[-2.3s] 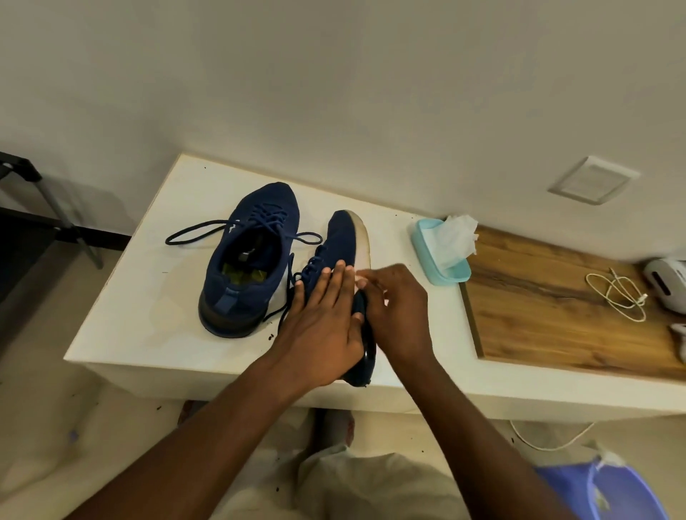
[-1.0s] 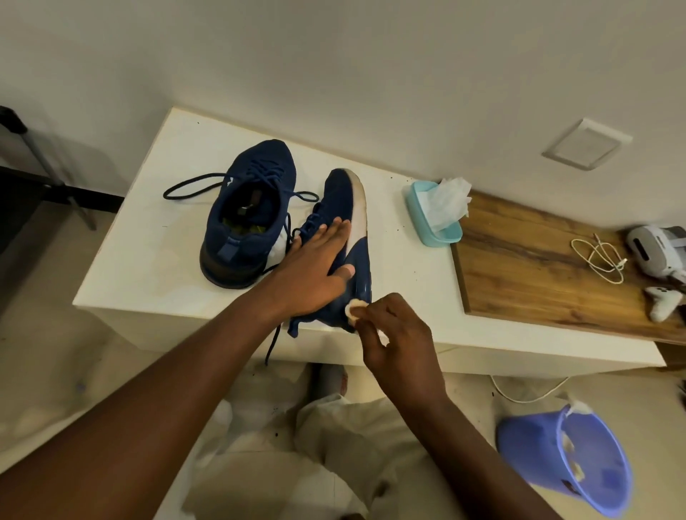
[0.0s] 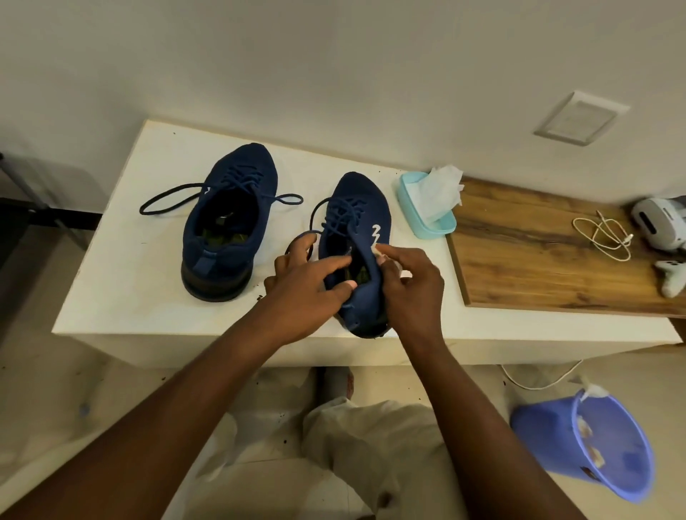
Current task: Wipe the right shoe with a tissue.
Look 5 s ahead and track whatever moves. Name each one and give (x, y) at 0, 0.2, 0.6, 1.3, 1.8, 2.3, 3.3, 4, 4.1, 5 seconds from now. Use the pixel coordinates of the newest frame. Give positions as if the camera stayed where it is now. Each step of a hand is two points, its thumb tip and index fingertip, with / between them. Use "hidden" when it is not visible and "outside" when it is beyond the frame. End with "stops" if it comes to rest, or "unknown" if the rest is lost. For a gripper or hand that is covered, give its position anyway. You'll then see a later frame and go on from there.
navy blue right sneaker: (357, 252) (351, 250) (359, 251) (361, 246) (362, 248) (360, 247) (349, 243) (343, 243) (343, 249) (341, 265)
small crumpled tissue: (378, 253) (366, 279) (379, 290) (373, 280) (388, 278) (379, 279) (393, 275) (366, 257) (354, 287) (359, 236)
left hand: (350, 282)/(353, 255) (341, 278)/(353, 250) (354, 277)/(349, 286) (350, 286)/(373, 268) (353, 277)/(371, 265) (358, 282)/(369, 255) (380, 307)/(366, 270) (353, 266)/(352, 276) (348, 271)/(343, 280) (338, 256)/(345, 243)
right hand: (388, 256)/(381, 245) (375, 284)/(366, 272) (381, 298)/(379, 284) (377, 291)/(372, 278) (401, 272)/(397, 261) (383, 268)/(389, 261) (400, 273)/(400, 262) (372, 258)/(368, 249) (349, 281)/(344, 272) (373, 240)/(364, 236)

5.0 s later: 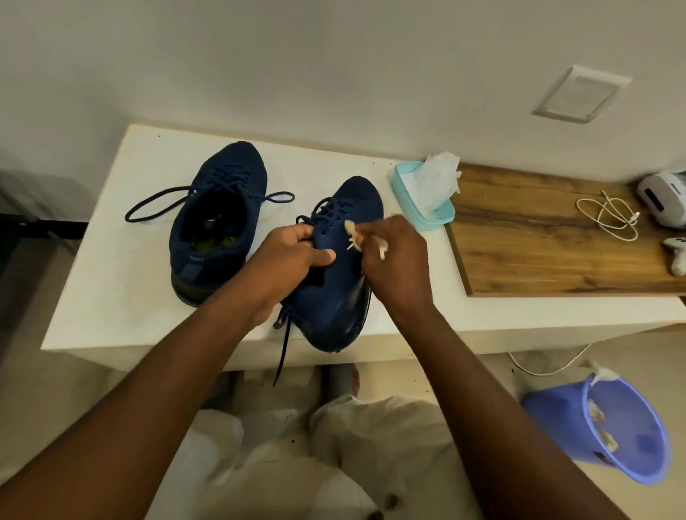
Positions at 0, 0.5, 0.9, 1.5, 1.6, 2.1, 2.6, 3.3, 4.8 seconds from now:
navy blue right sneaker: (336, 263) (334, 263) (335, 264) (329, 270) (332, 287) (335, 301) (342, 307) (335, 312) (344, 280)
small crumpled tissue: (353, 232) (340, 222) (343, 225) (338, 245) (340, 226) (358, 262) (385, 268) (340, 241) (376, 229)
left hand: (332, 254)/(338, 240) (326, 262)/(338, 236) (333, 268)/(341, 243) (325, 272)/(334, 243) (335, 288)/(344, 256) (354, 287)/(350, 276) (389, 299)/(378, 249) (368, 304)/(368, 294) (390, 306)/(388, 252)
right hand: (367, 236)/(358, 231) (354, 237)/(339, 235) (357, 242)/(342, 232) (361, 244)/(343, 236) (360, 232)/(342, 220) (366, 270)/(357, 257) (378, 267)/(372, 261) (355, 241)/(345, 244) (390, 227)/(377, 220)

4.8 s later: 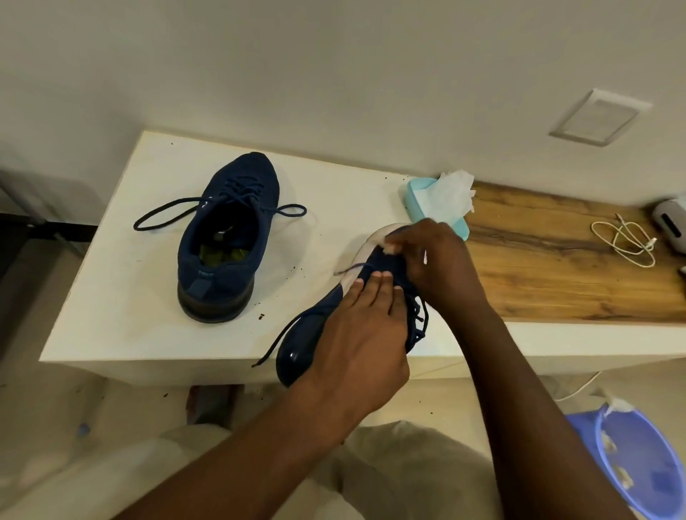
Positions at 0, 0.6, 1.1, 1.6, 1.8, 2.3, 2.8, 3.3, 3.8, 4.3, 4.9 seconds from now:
navy blue right sneaker: (356, 300) (354, 305) (345, 312) (363, 284) (359, 279) (366, 301) (371, 306) (367, 303) (369, 302) (370, 292) (360, 286)
small crumpled tissue: (390, 248) (362, 281) (394, 289) (398, 241) (362, 279) (394, 301) (389, 249) (380, 253) (370, 258) (435, 230) (395, 240)
left hand: (403, 330)/(403, 272) (341, 300)/(361, 286) (320, 294)/(314, 266) (335, 275)/(348, 265) (330, 301)/(349, 301) (339, 338)/(348, 284) (352, 329)/(347, 289) (347, 327)/(347, 286) (341, 329)/(344, 283) (365, 306)/(320, 300) (297, 317)/(284, 316)
right hand: (404, 246)/(391, 238) (385, 284)/(359, 278) (409, 281)/(392, 283) (407, 248)/(398, 240) (377, 281)/(360, 278) (406, 297)/(392, 290) (411, 252)/(398, 236) (363, 278)/(354, 279) (389, 274)/(372, 256) (447, 236)/(440, 226) (424, 252)/(411, 230)

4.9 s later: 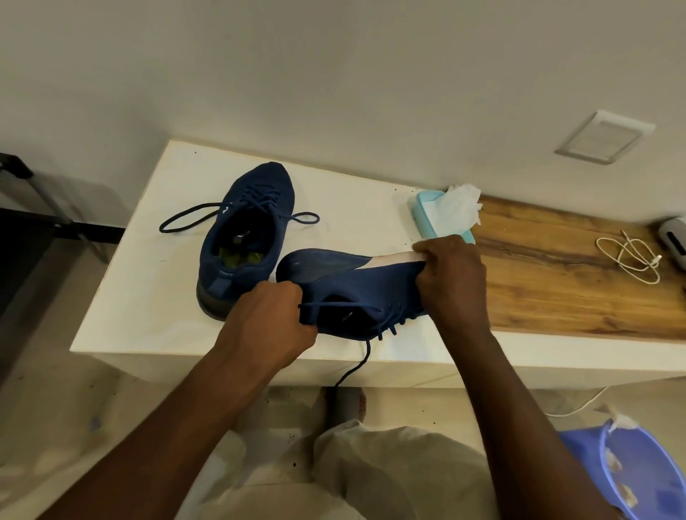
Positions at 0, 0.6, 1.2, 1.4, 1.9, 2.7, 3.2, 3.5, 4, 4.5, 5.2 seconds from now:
navy blue right sneaker: (370, 292) (370, 291) (370, 292) (380, 293) (379, 291) (382, 287) (378, 288) (384, 286) (383, 286) (383, 289) (384, 294)
small crumpled tissue: (405, 248) (361, 258) (357, 269) (344, 274) (309, 287) (347, 285) (385, 283) (351, 285) (364, 268) (403, 265) (351, 265)
left hand: (310, 319)/(298, 317) (327, 320)/(286, 243) (336, 314)/(291, 245) (333, 313)/(308, 277) (330, 308)/(297, 244) (325, 287)/(307, 247) (340, 276)/(308, 246) (337, 272)/(306, 246) (335, 273)/(309, 244) (339, 277)/(312, 244) (319, 291)/(308, 252)
right hand: (432, 261)/(420, 240) (349, 259)/(351, 244) (358, 255)/(352, 258) (303, 269)/(288, 266) (312, 288)/(299, 281) (347, 291)/(342, 283) (392, 279)/(385, 273) (356, 283)/(350, 291) (373, 265)/(366, 277) (412, 259)/(402, 268) (358, 260)/(353, 265)

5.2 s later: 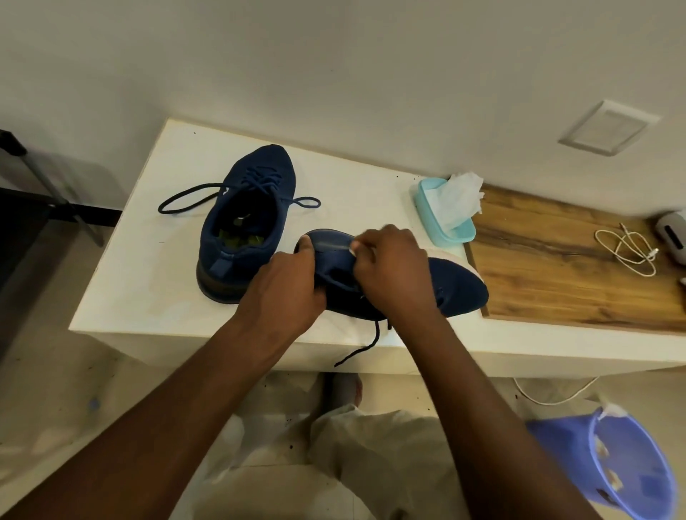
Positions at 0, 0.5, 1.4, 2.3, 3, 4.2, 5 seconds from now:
navy blue right sneaker: (386, 279) (389, 284) (393, 287) (396, 292) (395, 281) (385, 265) (382, 265)
small crumpled tissue: (354, 250) (367, 250) (381, 252) (368, 261) (370, 242) (355, 227) (317, 232)
left hand: (321, 275)/(310, 236) (315, 278)/(301, 223) (320, 279)/(304, 224) (321, 279)/(304, 221) (328, 261)/(329, 255) (346, 262)/(351, 261) (313, 242)/(328, 247)
right hand: (361, 244)/(355, 250) (372, 243)/(364, 245) (393, 250)/(380, 249) (380, 262)/(365, 256) (379, 239)/(366, 232) (367, 222)/(359, 214) (329, 227)/(323, 228)

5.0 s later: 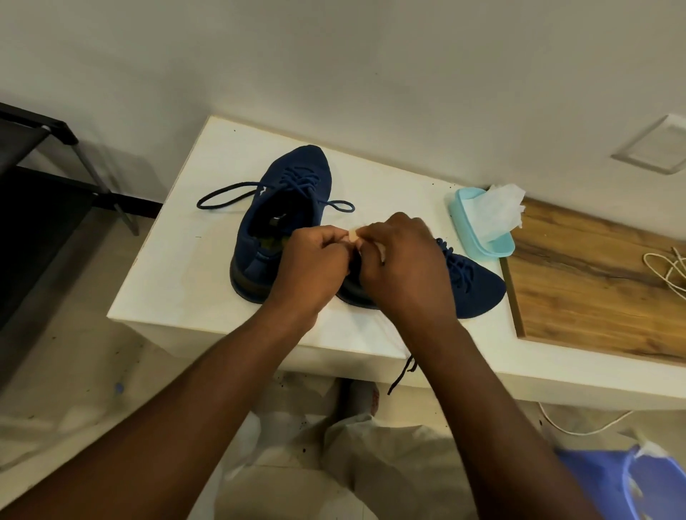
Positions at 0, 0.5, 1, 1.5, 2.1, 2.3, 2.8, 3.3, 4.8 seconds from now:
navy blue right sneaker: (420, 277) (415, 275) (418, 276) (419, 278) (424, 273) (425, 272) (428, 277) (419, 259) (419, 260)
small crumpled tissue: (355, 238) (377, 248) (377, 255) (372, 251) (370, 294) (398, 288) (429, 270) (406, 263) (400, 264)
light blue tissue box: (483, 222) (483, 222) (483, 222) (483, 222) (483, 222) (483, 222) (485, 216) (483, 201) (491, 201)
left hand: (349, 248)/(364, 254) (346, 253)/(357, 246) (350, 253)/(362, 249) (350, 256)/(362, 253) (351, 254)/(362, 229) (378, 287)/(403, 252) (396, 264)/(386, 259) (380, 246)/(368, 253) (385, 249)/(370, 260)
right hand: (368, 234)/(360, 234) (386, 252)/(378, 246) (384, 265)/(374, 257) (387, 260)/(380, 252) (390, 309)/(369, 300) (408, 297)/(401, 285) (447, 269)/(440, 261) (421, 274)/(417, 265) (418, 265)/(409, 261)

